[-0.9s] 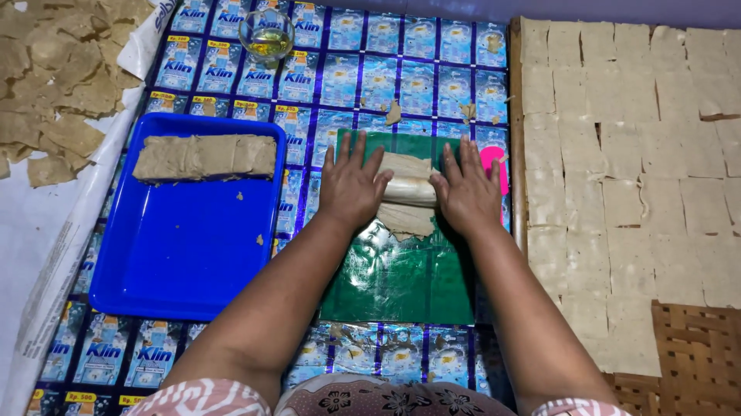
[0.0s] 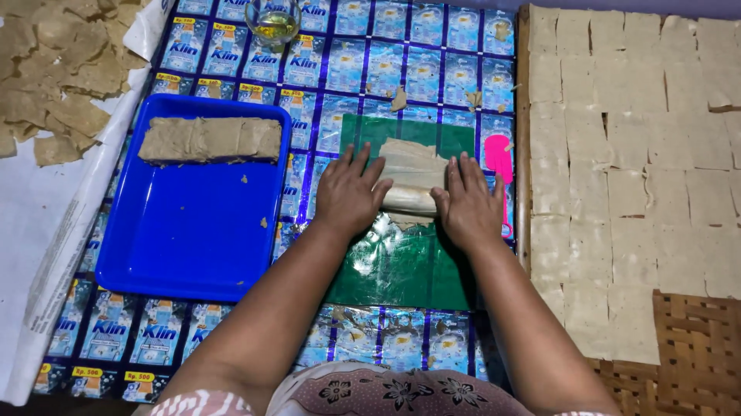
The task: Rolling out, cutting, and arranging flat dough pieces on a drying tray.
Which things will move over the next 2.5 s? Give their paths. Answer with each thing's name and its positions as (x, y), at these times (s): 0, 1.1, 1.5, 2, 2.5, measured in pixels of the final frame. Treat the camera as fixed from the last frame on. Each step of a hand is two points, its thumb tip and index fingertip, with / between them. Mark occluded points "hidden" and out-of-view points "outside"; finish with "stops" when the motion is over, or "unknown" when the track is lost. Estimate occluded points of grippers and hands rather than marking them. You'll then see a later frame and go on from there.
wooden rolling pin: (409, 200) (407, 186) (412, 169) (400, 210) (404, 239)
left hand: (389, 184)/(381, 161) (380, 146)/(371, 116) (382, 112)/(370, 74) (372, 195)/(368, 164) (372, 246)/(367, 210)
right hand: (434, 194)/(454, 162) (439, 157)/(452, 131) (449, 116)/(467, 83) (428, 204)/(447, 170) (427, 255)/(456, 217)

